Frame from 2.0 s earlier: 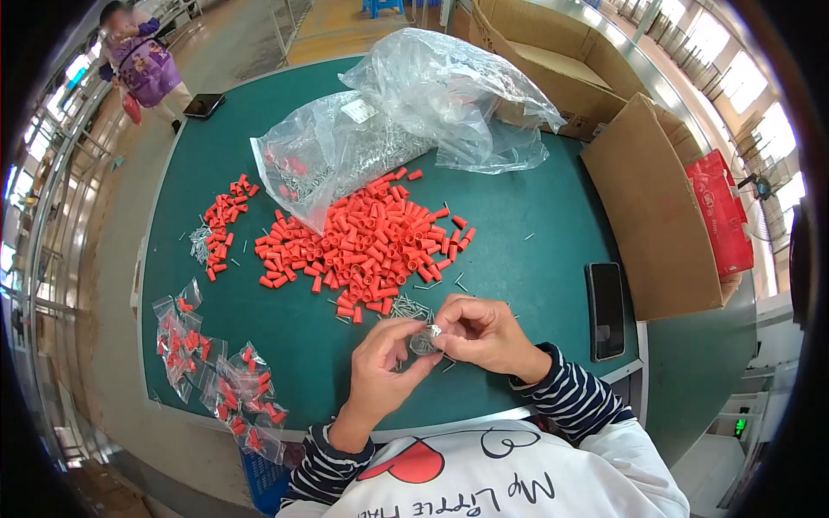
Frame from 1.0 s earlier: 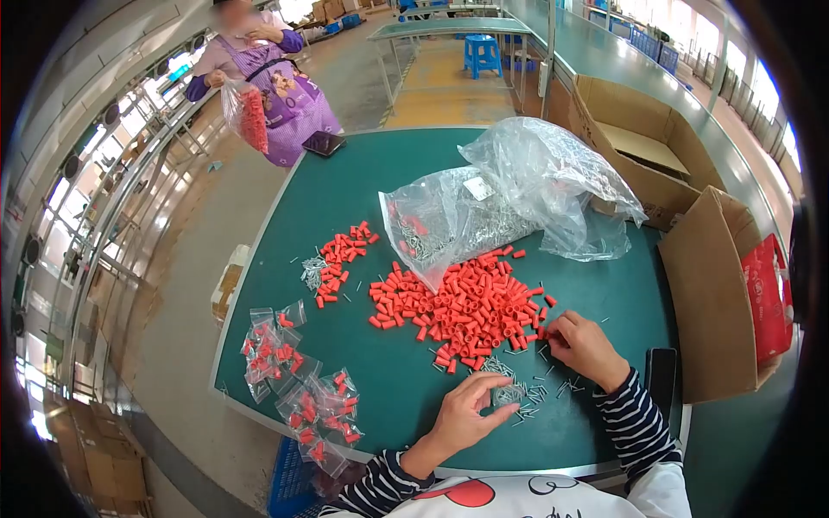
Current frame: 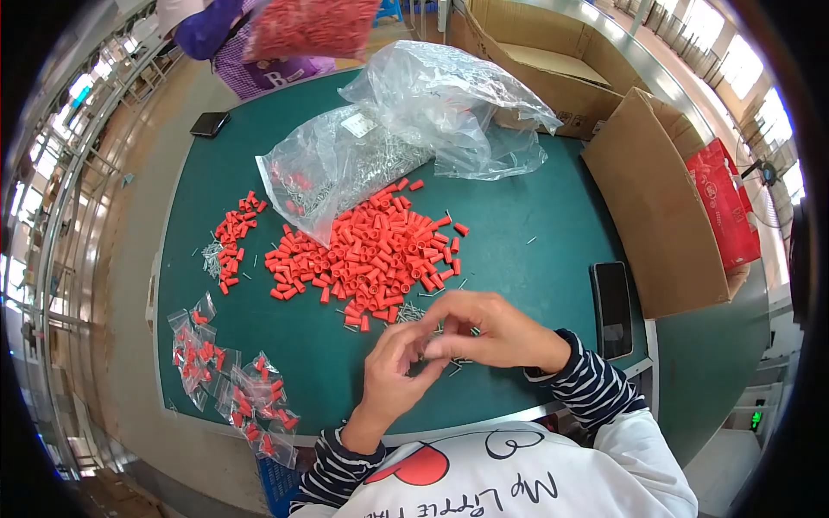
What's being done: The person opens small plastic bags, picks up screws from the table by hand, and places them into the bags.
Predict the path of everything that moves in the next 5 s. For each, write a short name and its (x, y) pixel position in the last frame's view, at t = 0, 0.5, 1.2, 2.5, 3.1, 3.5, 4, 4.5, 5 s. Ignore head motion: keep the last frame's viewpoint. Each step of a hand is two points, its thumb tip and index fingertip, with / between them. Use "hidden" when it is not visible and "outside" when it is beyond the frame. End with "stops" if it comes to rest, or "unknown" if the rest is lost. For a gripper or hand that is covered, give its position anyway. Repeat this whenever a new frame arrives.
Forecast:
small clear zip bag: (421, 355) (408, 354) (430, 340) hidden hidden hidden hidden hidden hidden
small clear zip bag: hidden hidden hidden (391, 353) (410, 318) (435, 342) (433, 350) (431, 349) (424, 340)
left hand: (439, 358)/(427, 326) (431, 354)/(410, 346) (419, 343)/(415, 339) (351, 316)/(377, 313) (387, 318)/(397, 300) (419, 335)/(423, 324) (433, 346)/(426, 340) (423, 342)/(420, 337) (418, 340)/(414, 335)
right hand: (440, 339)/(431, 325) (433, 357)/(426, 344) (442, 333)/(442, 330) (405, 352)/(407, 346) (431, 327)/(431, 324) (450, 340)/(449, 334) (437, 346)/(439, 341) (437, 352)/(441, 348) (449, 353)/(435, 345)

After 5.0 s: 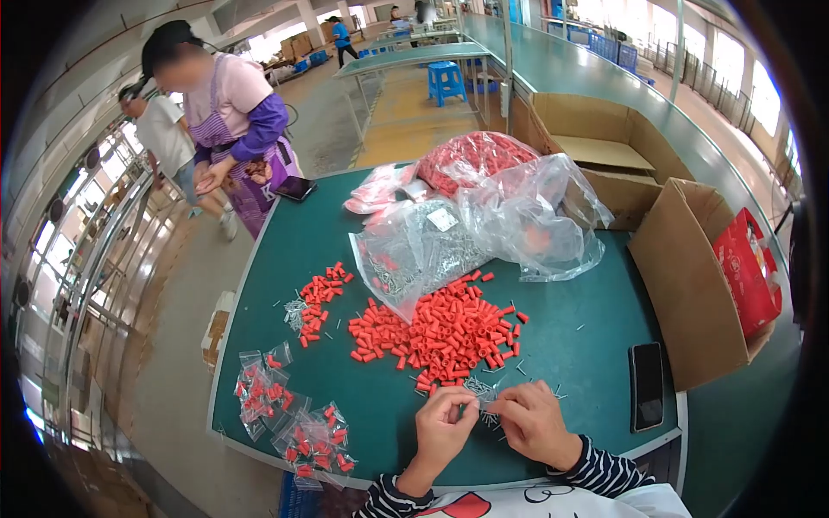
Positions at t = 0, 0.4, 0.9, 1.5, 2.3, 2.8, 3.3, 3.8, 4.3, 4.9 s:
small clear zip bag: (484, 405) (488, 405) (500, 428) (479, 414) (488, 410) (485, 410) (489, 409) (491, 408) (492, 409) (471, 415)
red plastic cap: hidden hidden hidden hidden hidden hidden (502, 361) (502, 376) (495, 412) hidden
small silver screws: hidden hidden hidden (522, 368) (516, 373) (495, 406) hidden hidden hidden hidden
left hand: (478, 405)/(477, 401) (481, 409)/(477, 401) (505, 434)/(509, 405) (488, 419)/(480, 393) (492, 422)/(484, 392) (491, 420)/(485, 390) (494, 421)/(485, 393) (494, 419)/(484, 390) (498, 419)/(492, 390) (498, 407)/(481, 403)
right hand: (504, 417)/(494, 409) (505, 423)/(497, 410) (521, 436)/(512, 423) (529, 381)/(526, 365) (522, 378)/(523, 368) (500, 410)/(498, 400) (511, 365)/(508, 352) (514, 381)/(508, 370) (510, 417)/(501, 405) (487, 412)/(486, 407)

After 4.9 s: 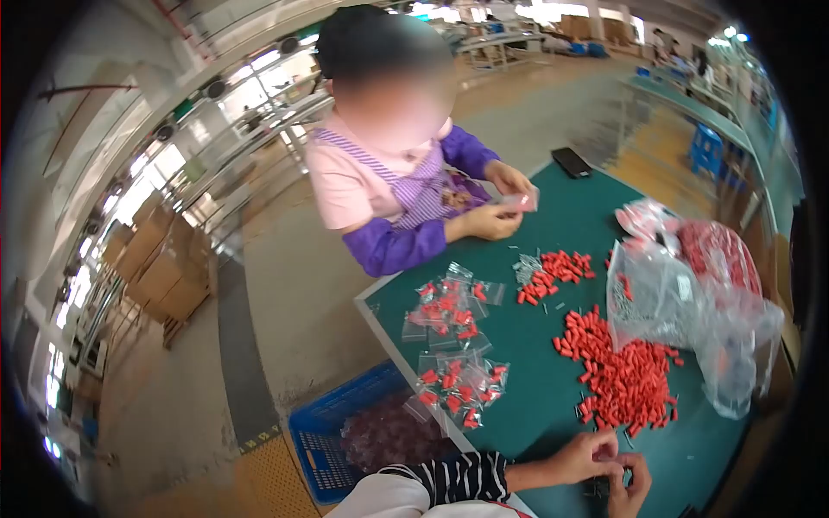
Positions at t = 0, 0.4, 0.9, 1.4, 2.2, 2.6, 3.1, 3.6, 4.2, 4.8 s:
small clear zip bag: (609, 460) (629, 462) (620, 465) (561, 444) (461, 440) stops
small clear zip bag: hidden hidden hidden hidden (593, 456) (613, 443) (615, 461) stops
left hand: (617, 469)/(609, 456) (619, 458)/(618, 454) (619, 463)/(621, 455) (609, 451)/(617, 438) (607, 416)/(611, 420) (606, 410)/(612, 406) (617, 447)/(619, 441) (609, 459)/(608, 454) (611, 462)/(620, 455) (608, 459)/(613, 453)
right hand: (617, 467)/(615, 462) (637, 462)/(633, 462) (629, 472)/(638, 467) (625, 457)/(633, 443) (598, 456)/(600, 451) (621, 452)/(620, 450) (628, 460)/(625, 459) (621, 468)/(626, 463) (622, 465)/(626, 461) (617, 468)/(620, 468)

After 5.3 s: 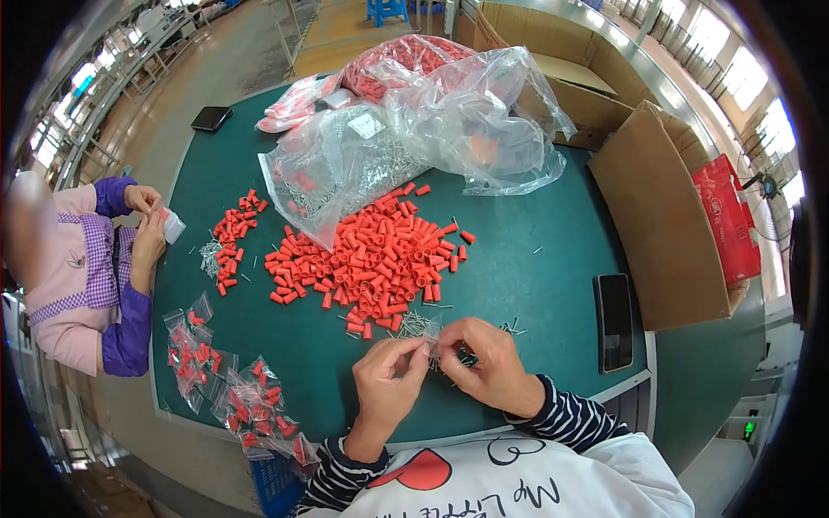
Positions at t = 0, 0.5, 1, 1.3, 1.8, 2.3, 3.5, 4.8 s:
small clear zip bag: (431, 343) (445, 345) (470, 391) (468, 396) (451, 373) (441, 360) (430, 354) (435, 366)
left hand: (422, 347)/(421, 341) (428, 353)/(430, 351) (473, 407)/(476, 364) (479, 415)/(479, 375) (466, 390)/(455, 352) (458, 377)/(446, 343) (446, 364)/(428, 331) (450, 374)/(440, 337)
right hand: (443, 359)/(443, 345) (453, 370)/(444, 356) (487, 404)/(469, 399) (493, 403)/(470, 397) (513, 339)/(508, 331) (506, 338)/(506, 329) (439, 307)/(424, 297) (451, 366)/(429, 328)

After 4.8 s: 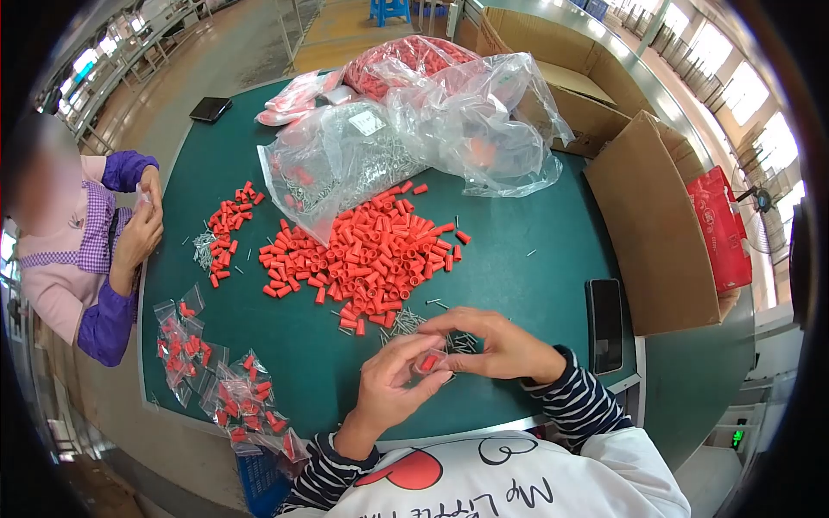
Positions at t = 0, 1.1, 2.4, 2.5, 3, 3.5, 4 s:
small clear zip bag: hidden hidden (392, 369) (385, 366) (418, 355) (425, 354) (429, 355)
left hand: (444, 372)/(435, 334) (418, 348)/(415, 341) (361, 333)/(378, 320) (353, 328)/(370, 317) (406, 339)/(406, 324) (420, 351)/(414, 347) (416, 350)/(416, 344)
right hand: (445, 363)/(424, 324) (441, 342)/(441, 336) (396, 361)/(397, 354) (399, 359)/(396, 353) (428, 342)/(427, 337) (430, 351)/(430, 343) (433, 348)/(437, 344)

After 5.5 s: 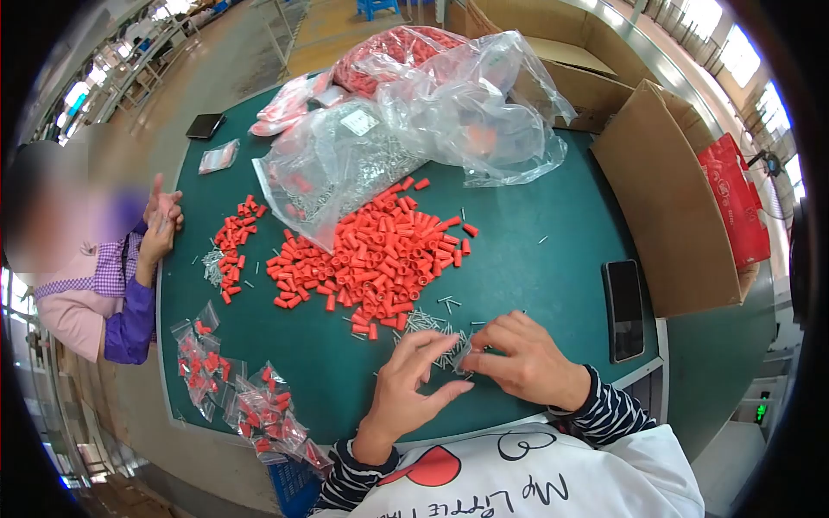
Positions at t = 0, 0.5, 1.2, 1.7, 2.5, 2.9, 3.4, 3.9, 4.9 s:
small clear zip bag: (462, 359) (471, 377) (442, 379) (424, 363) (418, 354) (416, 349) (412, 358) (416, 351) (422, 351)
small silver screws: hidden hidden hidden hidden hidden (426, 328) (414, 361) hidden hidden
left hand: (465, 381)/(455, 342) (477, 408)/(473, 356) (458, 398)/(441, 363) (444, 376)/(422, 346) (437, 369)/(412, 340) stops
right hand: (482, 372)/(470, 366) (493, 394)/(472, 395) (455, 314)/(453, 296) (453, 316)/(452, 306) (428, 323)/(424, 310) (429, 334)/(419, 320) (428, 358)/(420, 345) (421, 308)/(405, 290) (444, 334)/(433, 321)

